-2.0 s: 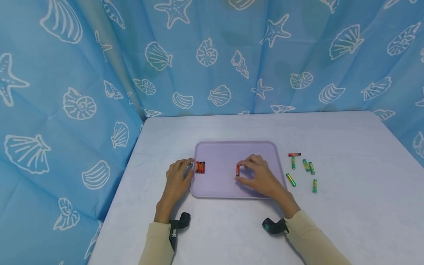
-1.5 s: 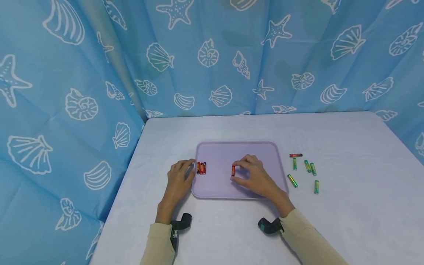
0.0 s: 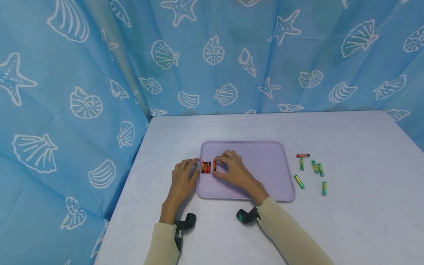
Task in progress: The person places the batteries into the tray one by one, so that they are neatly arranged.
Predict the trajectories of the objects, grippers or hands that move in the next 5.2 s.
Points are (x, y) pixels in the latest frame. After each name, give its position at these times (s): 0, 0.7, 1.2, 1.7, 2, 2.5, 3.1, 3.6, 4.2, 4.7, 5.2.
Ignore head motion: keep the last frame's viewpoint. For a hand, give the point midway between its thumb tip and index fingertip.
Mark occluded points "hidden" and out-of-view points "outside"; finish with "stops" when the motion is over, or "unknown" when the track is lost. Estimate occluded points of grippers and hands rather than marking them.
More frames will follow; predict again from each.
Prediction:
red and black battery: (303, 155) (303, 155) (303, 155) (303, 155) (303, 155) (303, 155) (305, 155) (303, 152) (276, 158) (253, 165) (235, 168)
right hand: (216, 166) (215, 166) (223, 165) (260, 160) (282, 154) (305, 154) (305, 155) (301, 153) (277, 158) (254, 166) (237, 170)

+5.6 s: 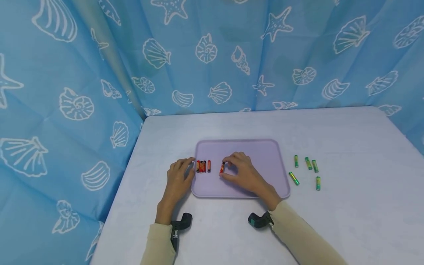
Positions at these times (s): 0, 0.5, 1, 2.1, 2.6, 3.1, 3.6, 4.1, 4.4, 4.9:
red and black battery: (223, 167) (217, 166) stops
right hand: (225, 169) (219, 166) (217, 166) (217, 165) (231, 167) (257, 167) (287, 170) (294, 176) stops

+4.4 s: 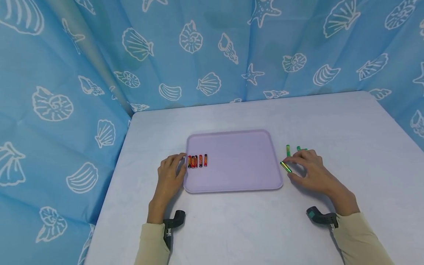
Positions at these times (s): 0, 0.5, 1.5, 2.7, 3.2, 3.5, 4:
green and yellow battery: (286, 167) (286, 167) (284, 164) (284, 162) (256, 162) (243, 164) (238, 163)
right hand: (286, 167) (286, 165) (283, 164) (284, 163) (257, 163) (245, 165) (240, 164)

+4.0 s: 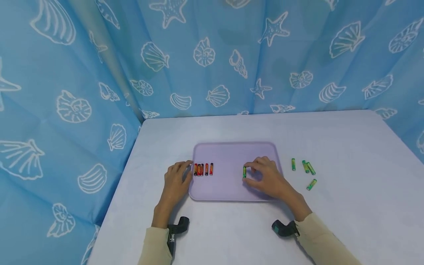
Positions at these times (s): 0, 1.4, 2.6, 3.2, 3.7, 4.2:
green and yellow battery: (244, 172) (218, 168) stops
right hand: (246, 173) (220, 169) (224, 168) (256, 175) (299, 176) (311, 178)

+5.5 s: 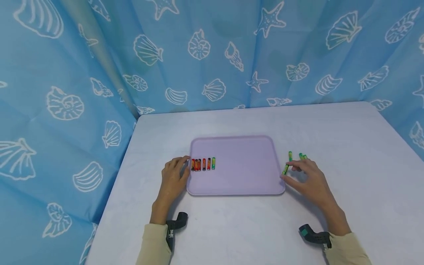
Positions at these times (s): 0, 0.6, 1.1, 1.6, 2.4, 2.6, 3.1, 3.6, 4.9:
green and yellow battery: (286, 169) (253, 166) (242, 164) (226, 164) (219, 164) stops
right hand: (286, 171) (254, 166) (243, 164) (227, 163) (220, 164) (219, 164) (219, 164) (229, 162) (289, 158)

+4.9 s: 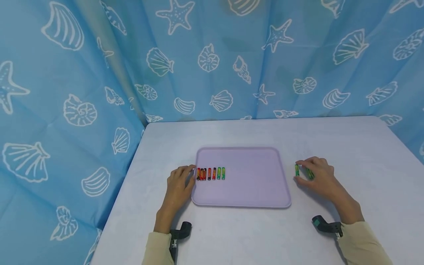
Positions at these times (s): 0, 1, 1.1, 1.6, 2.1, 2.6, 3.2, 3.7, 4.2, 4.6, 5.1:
green and yellow battery: (297, 170) (286, 168) (282, 169) (260, 174) (239, 175) (229, 173) stops
right hand: (296, 169) (286, 169) (282, 169) (261, 174) (241, 174) (231, 173) (231, 172) (230, 172) (231, 171) (240, 172) (267, 172)

